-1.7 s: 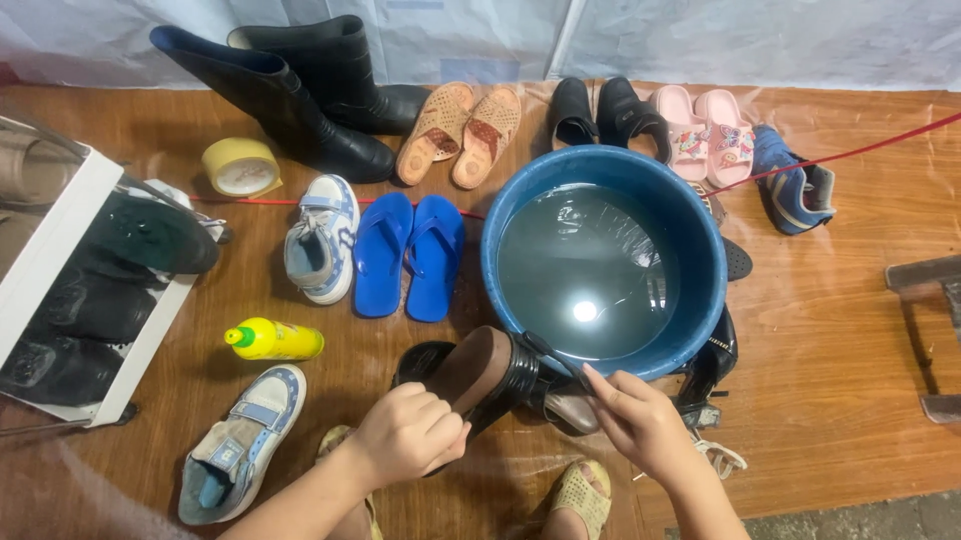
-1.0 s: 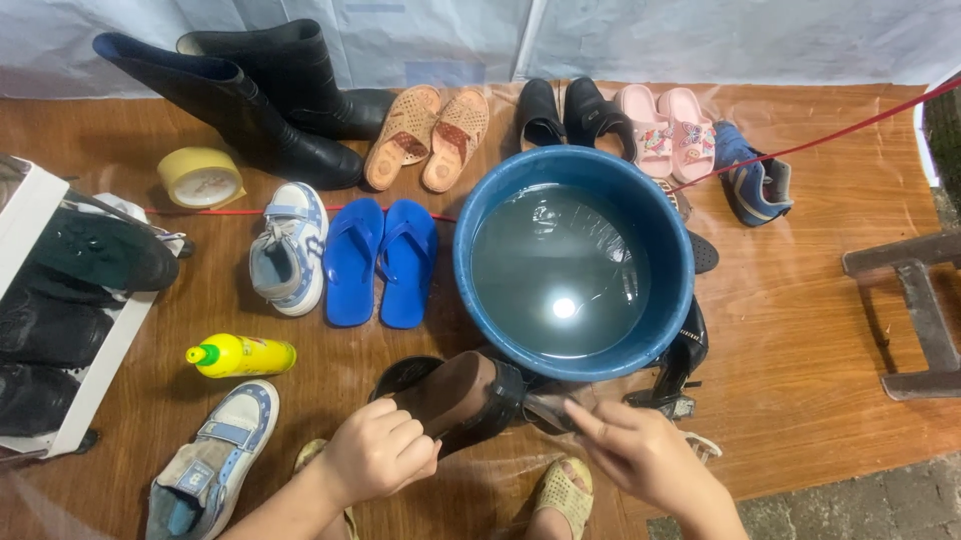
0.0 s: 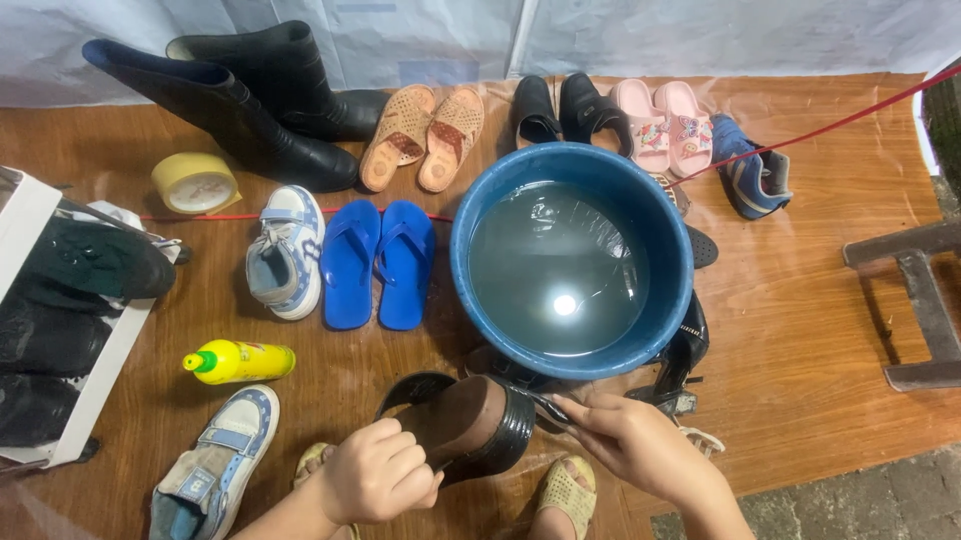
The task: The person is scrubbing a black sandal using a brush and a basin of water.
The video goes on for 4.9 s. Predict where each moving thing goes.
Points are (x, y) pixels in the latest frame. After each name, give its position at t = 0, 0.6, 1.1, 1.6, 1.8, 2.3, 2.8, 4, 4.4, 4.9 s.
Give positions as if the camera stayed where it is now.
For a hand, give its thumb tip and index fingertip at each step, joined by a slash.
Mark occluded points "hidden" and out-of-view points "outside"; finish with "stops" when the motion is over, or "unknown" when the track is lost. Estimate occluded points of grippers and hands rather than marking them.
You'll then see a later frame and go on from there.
black sandal with brown insole: (451, 428) (450, 437) (437, 425) (426, 415) (426, 410) (426, 403) (421, 402) (427, 412) (419, 403) (409, 393)
black scrubbing brush: (541, 402) (541, 446) (543, 426) (538, 430) (533, 423) (489, 436) (524, 408) (582, 316) (586, 295) (470, 391)
left hand: (436, 461)/(417, 481) (436, 476)/(413, 485) (435, 460)/(411, 469) (433, 441)/(408, 456) (433, 436)/(410, 450) (433, 430)/(410, 445) (428, 429)/(406, 444) (433, 433)/(412, 447) (426, 424)/(404, 441) (414, 405)/(400, 423)
right hand: (578, 436)/(553, 406) (591, 484)/(559, 452) (612, 472)/(584, 432) (597, 480)/(578, 440) (594, 471)/(573, 430) (560, 464)/(527, 426) (576, 432)/(563, 402) (592, 331)/(593, 341) (597, 327)/(600, 317) (524, 418)/(501, 392)

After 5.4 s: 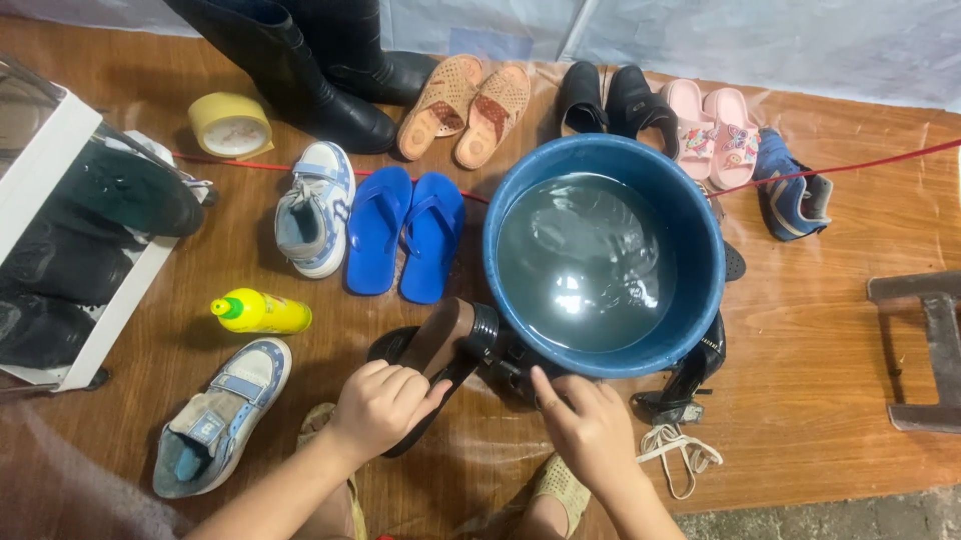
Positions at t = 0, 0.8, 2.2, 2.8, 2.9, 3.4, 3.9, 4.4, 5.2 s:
black sandal with brown insole: (432, 363) (436, 368) (439, 370) (443, 379) (441, 376) (442, 380) (445, 386) (443, 385) (417, 389)
black scrubbing brush: (503, 364) (519, 344) (505, 385) (526, 369) (509, 391) (541, 384) (541, 371) (533, 358) (504, 399)
left hand: (438, 376)/(422, 394) (441, 384)/(422, 401) (440, 393)/(418, 417) (442, 408)/(419, 428) (440, 406)/(419, 426) (441, 407)/(417, 428) (444, 416)/(419, 434) (441, 410)/(417, 430) (453, 449)/(417, 424)
right hand: (549, 400)/(535, 369) (560, 388)/(548, 358) (566, 423)/(545, 389) (570, 420)/(550, 380) (562, 433)/(541, 396) (592, 431)/(575, 390) (597, 414)/(579, 381) (588, 406)/(570, 371) (543, 423)/(522, 394)

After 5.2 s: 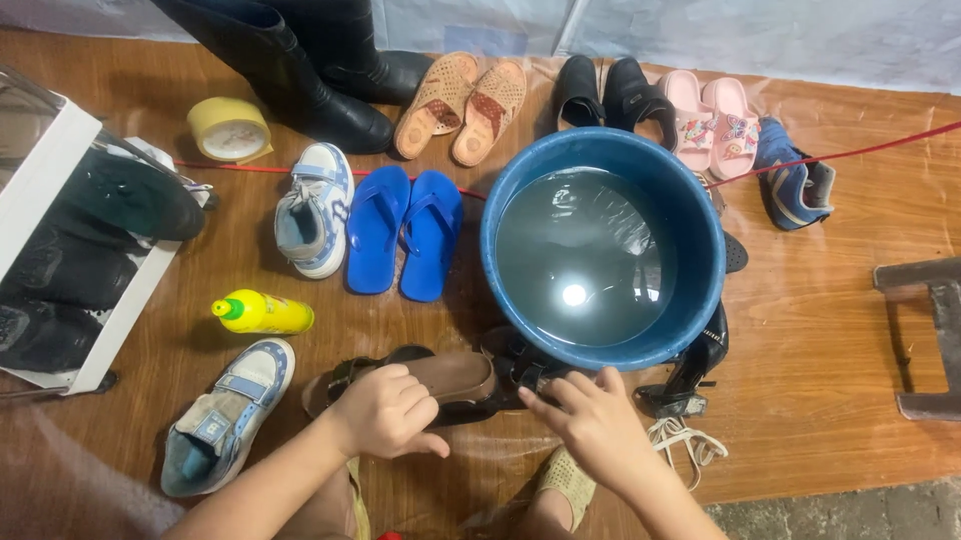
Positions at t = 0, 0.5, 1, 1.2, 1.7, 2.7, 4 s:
black sandal with brown insole: (420, 384) (415, 376) (414, 385) (419, 384) (421, 378) (425, 381) (402, 343)
black scrubbing brush: (508, 393) (490, 398) (459, 404) (440, 412) (472, 402) (532, 384) (454, 408)
left hand: (457, 443)/(421, 419) (443, 449)/(413, 420) (439, 456)/(402, 421) (440, 456)/(407, 420) (444, 449)/(414, 420) (448, 438)/(409, 414) (371, 265)/(383, 295)
right hand: (547, 416)/(525, 388) (534, 410)/(510, 382) (497, 414)/(477, 385) (467, 417)/(446, 388) (441, 414)/(439, 403) (573, 402)/(556, 379) (509, 422)/(488, 395)

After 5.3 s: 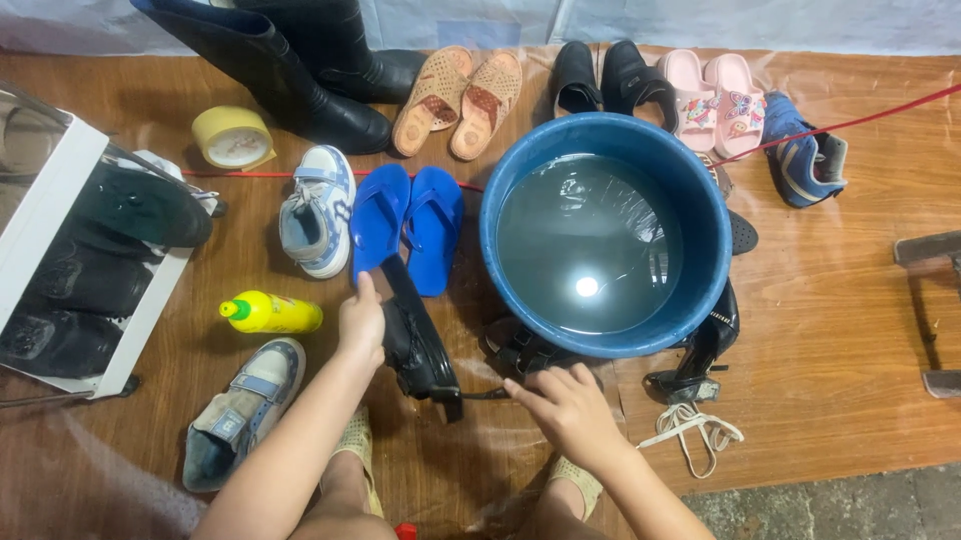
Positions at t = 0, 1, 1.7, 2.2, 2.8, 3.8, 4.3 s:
black sandal with brown insole: (416, 339) (468, 376) (466, 372) (478, 337) (478, 366) (465, 320) (465, 327)
black scrubbing brush: (473, 395) (527, 306) (488, 305) (492, 323) (497, 338) (483, 363) (482, 370)
left hand: (358, 274)/(378, 294) (487, 453)/(447, 412) (477, 413)/(444, 396) (491, 385)/(472, 355) (456, 339)/(456, 369) (440, 320)/(456, 324) (442, 324)/(457, 337)
right hand: (525, 399)/(510, 380) (542, 328)/(528, 348) (488, 346)/(502, 342) (479, 345)/(497, 349) (523, 372)/(522, 374) (517, 382)/(518, 344) (523, 389)/(515, 360)

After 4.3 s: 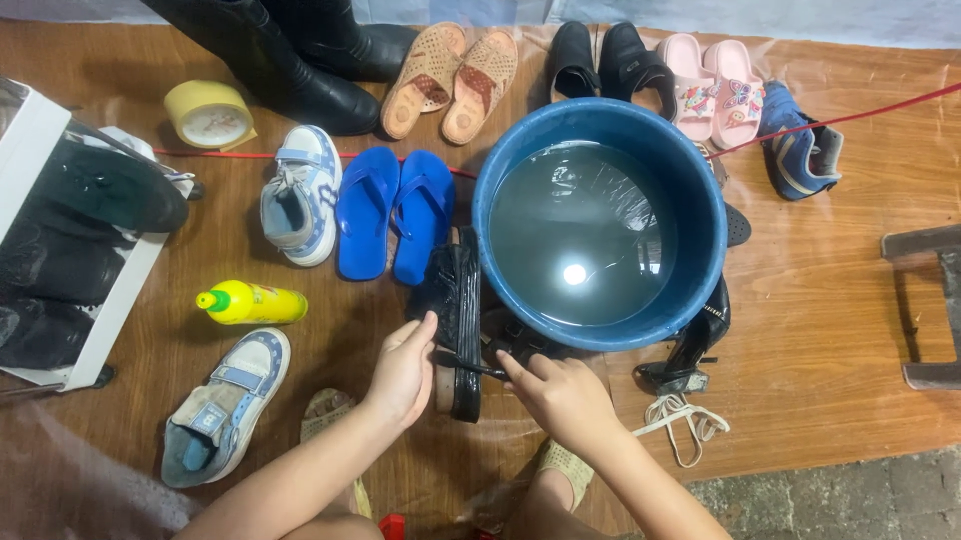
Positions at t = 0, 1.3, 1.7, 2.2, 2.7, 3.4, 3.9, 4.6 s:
black sandal with brown insole: (455, 320) (454, 326) (447, 322) (440, 312) (438, 307) (439, 305) (432, 307) (433, 316)
black scrubbing brush: (471, 364) (477, 407) (475, 413) (491, 405) (494, 405) (476, 377) (487, 363) (491, 355)
left hand: (431, 316)/(446, 330) (431, 321)/(443, 343) (425, 319)/(438, 339) (412, 311)/(431, 324) (418, 313)/(436, 331) (424, 320)/(425, 354) (420, 317)/(427, 347) (445, 327)/(447, 358)
right hand: (514, 384)/(506, 354) (527, 416)/(510, 389) (525, 419)/(507, 394) (535, 412)/(511, 386) (531, 420)/(524, 387) (490, 393)/(490, 349) (495, 399)/(502, 356) (478, 378)/(478, 349)

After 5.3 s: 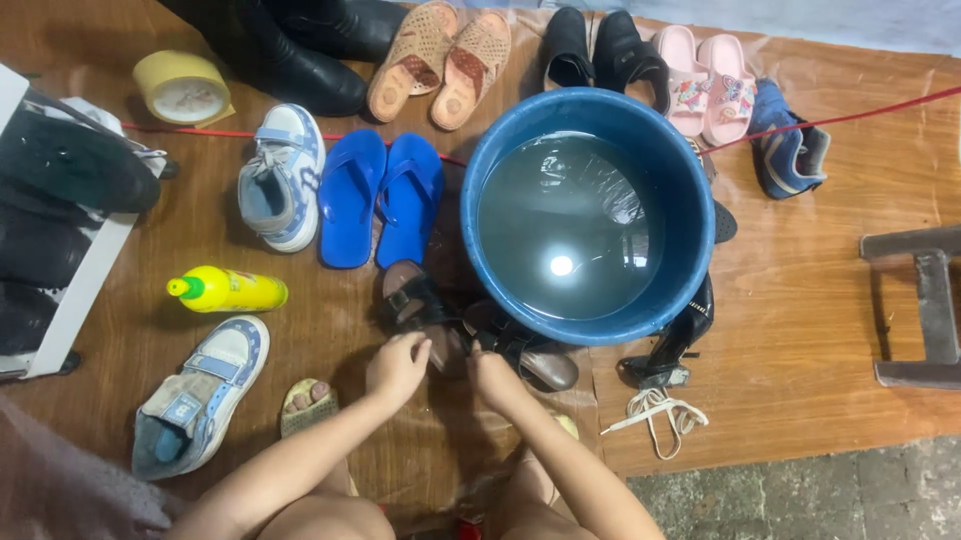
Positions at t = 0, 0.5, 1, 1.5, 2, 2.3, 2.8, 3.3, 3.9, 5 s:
black sandal with brown insole: (423, 315) (425, 318) (435, 333) (424, 329) (415, 320) (413, 323) (402, 319) (388, 314) (378, 309) (380, 321)
black scrubbing brush: (470, 337) (467, 335) (494, 352) (470, 356) (456, 369) (449, 371) (461, 353) (484, 338) (490, 342) (475, 347)
left hand: (429, 343)/(424, 339) (424, 318)/(423, 278) (427, 324)/(426, 293) (423, 325)/(413, 269) (398, 311)/(404, 275) (397, 310)/(404, 286) (383, 304)/(388, 278) (365, 300)/(367, 275) (350, 296)/(349, 273) (358, 307)/(358, 290)
right hand: (469, 362)/(476, 345) (475, 356)/(476, 347) (509, 375)/(511, 344) (511, 381)/(504, 342) (507, 401)/(493, 361) (496, 400)/(480, 359) (512, 385)/(498, 346) (528, 379)/(524, 337) (534, 382)/(532, 342) (522, 384)/(514, 349)

